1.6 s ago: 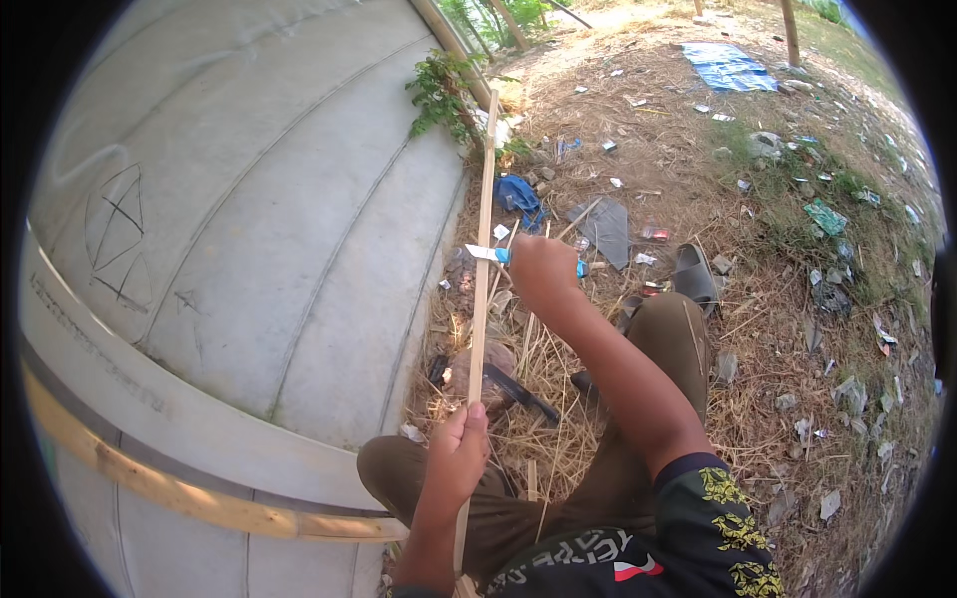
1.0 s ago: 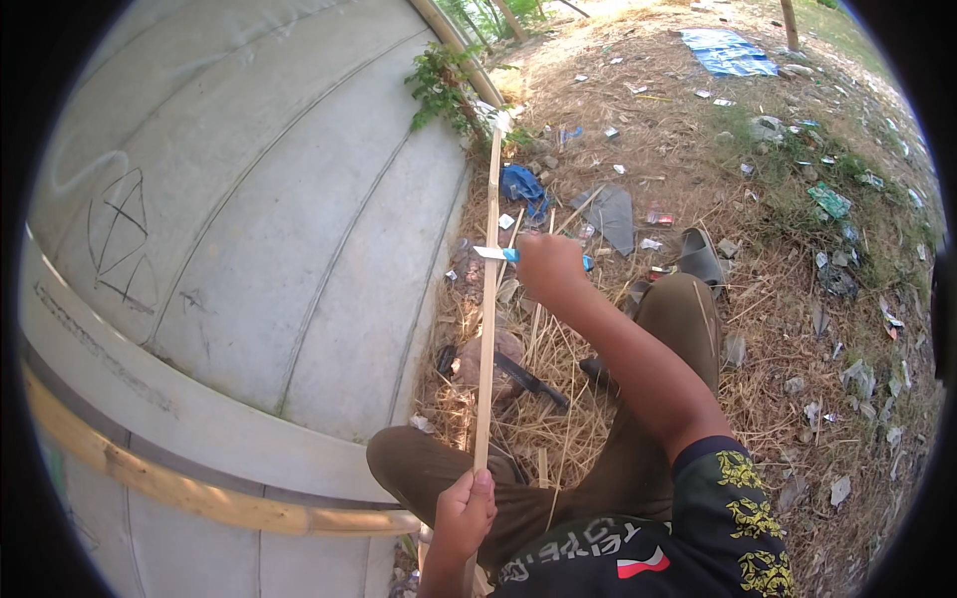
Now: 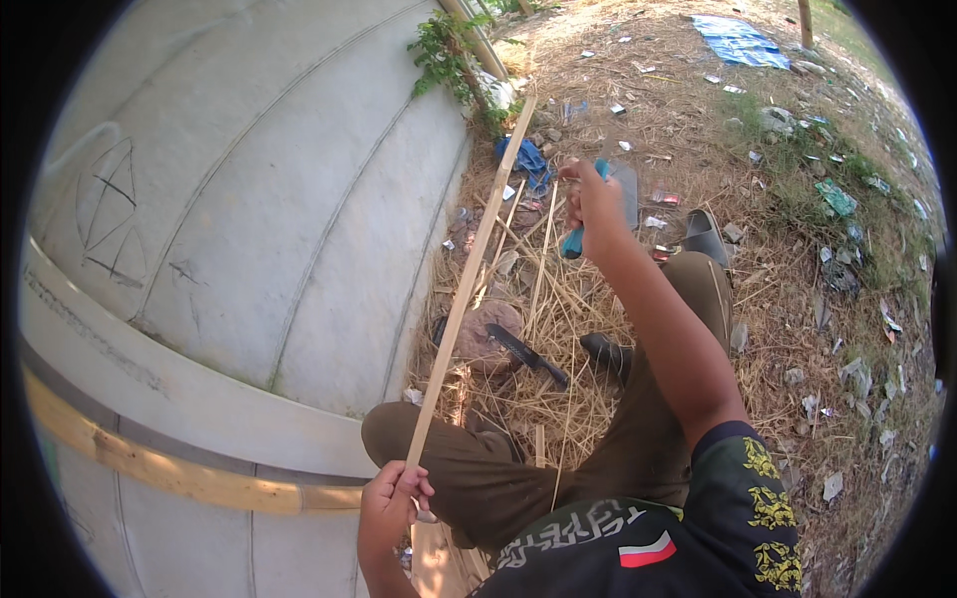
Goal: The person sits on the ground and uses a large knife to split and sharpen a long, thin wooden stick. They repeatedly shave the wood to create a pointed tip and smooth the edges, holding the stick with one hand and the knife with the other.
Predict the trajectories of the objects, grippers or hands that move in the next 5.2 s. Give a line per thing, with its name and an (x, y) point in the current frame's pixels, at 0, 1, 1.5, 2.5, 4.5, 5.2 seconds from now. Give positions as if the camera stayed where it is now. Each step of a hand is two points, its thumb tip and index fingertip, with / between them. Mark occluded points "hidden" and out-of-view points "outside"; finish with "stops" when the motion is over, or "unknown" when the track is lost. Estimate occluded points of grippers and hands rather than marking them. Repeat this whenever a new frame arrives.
blue utility knife: (589, 206) (606, 183) (522, 263) (505, 231) (630, 191) (630, 196)
thin bamboo strip: (467, 292) (514, 221) stops
narrow bamboo slat: hidden hidden hidden hidden outside (427, 585)
left hand: (413, 470)/(425, 479) (465, 382)/(468, 388) (501, 396)/(490, 389) (427, 360)/(416, 358) outside (496, 594)/(502, 596)
right hand: (572, 162)/(562, 175) (605, 132)/(605, 144) (516, 270)/(532, 274) (481, 226)/(480, 232) (613, 203)/(620, 207) (612, 207)/(619, 211)

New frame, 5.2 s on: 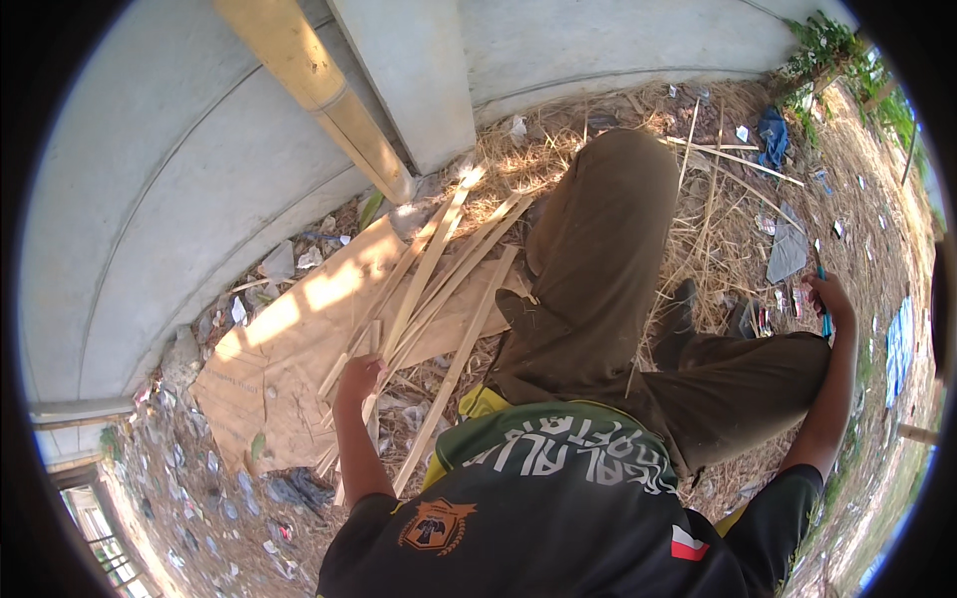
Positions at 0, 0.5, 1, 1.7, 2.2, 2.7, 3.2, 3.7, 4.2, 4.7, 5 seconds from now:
blue utility knife: (822, 292) (824, 291) (824, 288) (823, 290) (824, 290) (825, 292) (827, 291) (825, 291) (826, 258) (815, 190) (832, 238)
wide bamboo strip with a knot: hidden hidden hidden hidden hidden hidden (381, 310) (413, 281) (529, 191) (705, 162) (691, 181)
pale bamboo slat: (441, 292) (441, 297) (436, 234) (465, 304) (465, 304) (465, 304) (465, 304) (465, 304) (465, 304) hidden hidden
narrow bamboo slat: (392, 341) (424, 292) (424, 292) (424, 292) (391, 315) (372, 316) (372, 316) (372, 316) (372, 316) hidden hidden
left hand: (382, 365)/(383, 370) (420, 315)/(429, 316) (413, 295)/(412, 286) (395, 351)/(384, 340) (375, 350)/(361, 343) (414, 356)/(399, 338) (430, 362)/(418, 352) (405, 315)/(411, 323) (495, 238)/(490, 258) (656, 164)/(642, 161) (565, 218)/(560, 211)
right hand: (811, 275)/(807, 281) (810, 274)/(807, 279) (813, 269)/(808, 275) (811, 274)/(807, 278) (812, 275)/(807, 279) (815, 273)/(809, 279) (815, 273)/(810, 279) (813, 274)/(808, 279) (814, 241)/(809, 243) (829, 152)/(812, 151) (866, 210)/(854, 207)

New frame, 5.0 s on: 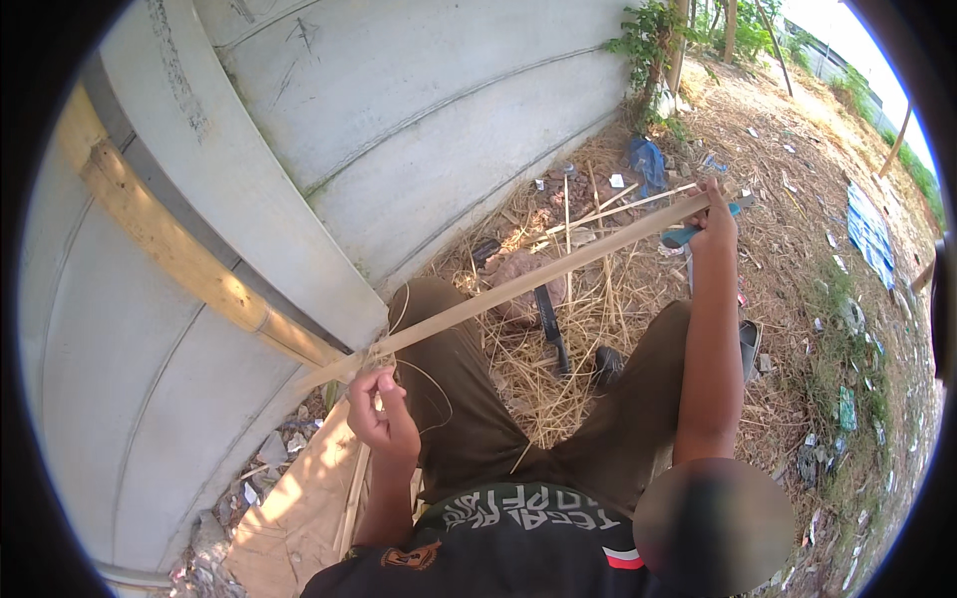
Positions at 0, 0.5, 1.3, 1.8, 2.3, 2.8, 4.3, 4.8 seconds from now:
blue utility knife: (694, 229) (719, 233) (726, 237) (744, 248) (741, 242) (746, 257) (541, 388) (559, 384)
wide bamboo strip with a knot: (516, 286) (495, 262) (488, 268) (577, 116) (516, 223) (536, 289) (370, 263) (374, 231)
left hand: (396, 373)/(399, 368) (391, 366)/(393, 352) (326, 331)/(335, 366) (286, 415)/(289, 424) (366, 326)/(305, 291) (335, 340)/(352, 388) (348, 212)/(366, 252) (402, 188)/(410, 220)
right hand: (710, 176)/(700, 183) (743, 187)/(730, 192) (751, 197)/(740, 200) (773, 228)/(767, 228) (774, 207)/(764, 207) (781, 218)/(772, 220) (537, 375)/(555, 372) (558, 361)/(572, 358)

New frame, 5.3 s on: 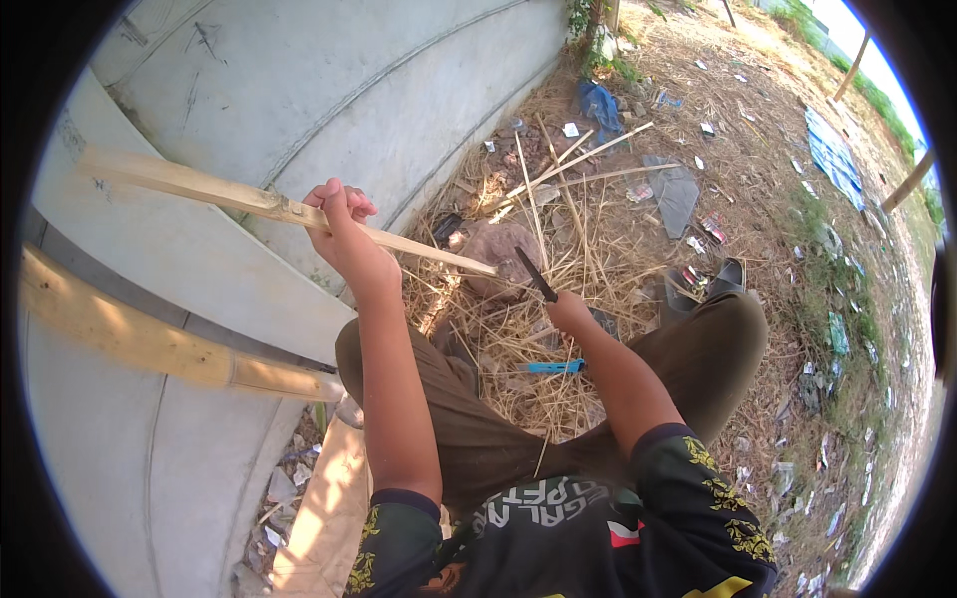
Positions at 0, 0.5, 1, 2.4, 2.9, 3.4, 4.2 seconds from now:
large black knife: (538, 278) (517, 295) (509, 312) (520, 319) (522, 309) (591, 232) (519, 303)
wide bamboo strip with a knot: (332, 223) (375, 156) (369, 160) (411, 118) (348, 160) (334, 190) (346, 167)
left hand: (319, 182)/(340, 200) (357, 114)/(379, 165) (362, 117)/(384, 162) (403, 71)/(415, 120) (323, 122)/(348, 162) (295, 158)/(327, 187) (325, 132)/(354, 162)
right hand: (547, 304)/(555, 308) (510, 315)/(512, 326) (507, 337)/(513, 353) (505, 326)/(514, 334) (510, 320)/(518, 328) (516, 276)/(516, 280) (517, 333)/(525, 343)

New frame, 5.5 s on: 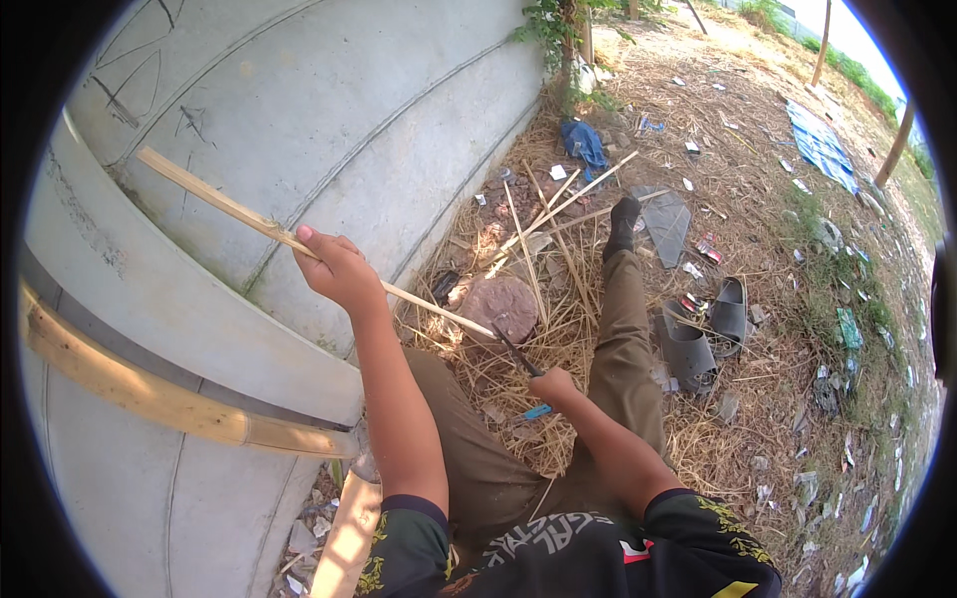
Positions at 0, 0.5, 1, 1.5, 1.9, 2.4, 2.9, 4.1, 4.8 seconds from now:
large black knife: (517, 354) (639, 265) (516, 344) (537, 368) (564, 237) (530, 274) (524, 337) (557, 281) (608, 246)
wide bamboo strip with a knot: (326, 260) (358, 243) (355, 246) (375, 237) (352, 248) (361, 249) (365, 240) (425, 267) (588, 196)
left hand: (302, 230)/(331, 246) (343, 213)/(372, 239) (349, 216)/(376, 241) (354, 214)/(382, 243) (338, 222)/(367, 246) (344, 217)/(371, 245) (341, 205)/(367, 242) (478, 231)/(448, 265) (516, 292)/(500, 260)
right hand: (533, 381)/(542, 388) (555, 302)/(561, 324) (524, 379)/(530, 387) (536, 371)/(542, 377) (520, 310)/(531, 324) (522, 331)/(530, 338) (518, 359)/(530, 365) (533, 315)/(544, 329) (553, 291)/(569, 298)

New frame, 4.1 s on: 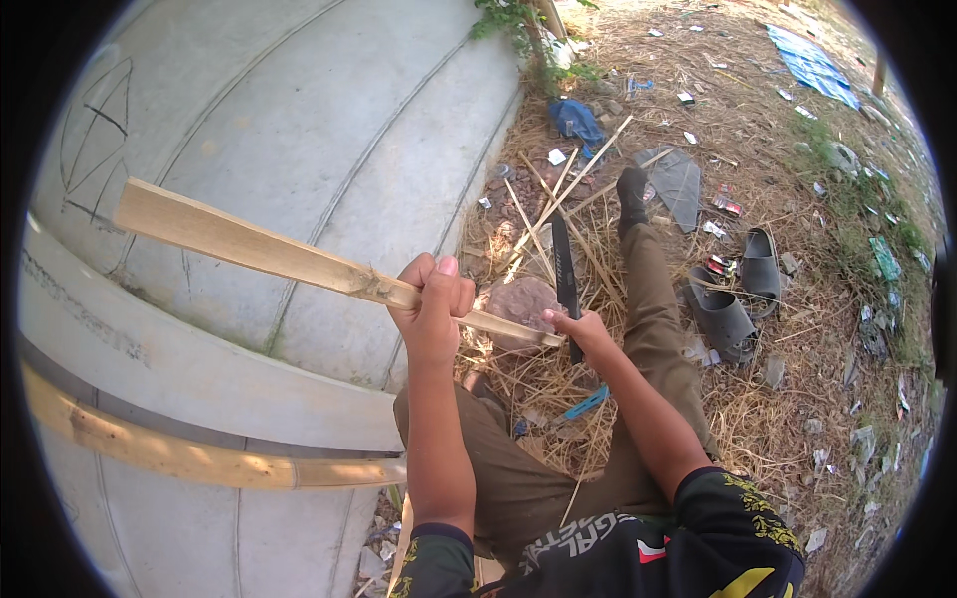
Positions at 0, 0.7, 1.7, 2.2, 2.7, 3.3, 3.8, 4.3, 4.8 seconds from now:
large black knife: (565, 277) (605, 231) (588, 270) (573, 329) (536, 327) (581, 248) (576, 217) (531, 231) (520, 254)
wide bamboo strip with a knot: (419, 299) (572, 183) (569, 330) (369, 373) (356, 338) (346, 317) (300, 323) (308, 336) (326, 274)
left hand: (445, 261)/(424, 302) (515, 304)/(494, 273) (587, 327)/(576, 302) (319, 339)/(333, 375) (248, 312)/(307, 339) (252, 279)/(313, 318) (221, 301)/(276, 321) (238, 307)/(295, 327) (263, 228)/(313, 257)
right hand: (548, 317)/(562, 329) (556, 293)/(577, 296) (561, 301)/(550, 301) (558, 335)/(559, 346) (534, 358)/(543, 372) (534, 328)/(539, 337) (537, 306)/(544, 325) (524, 319)/(536, 333) (536, 317)/(547, 329)

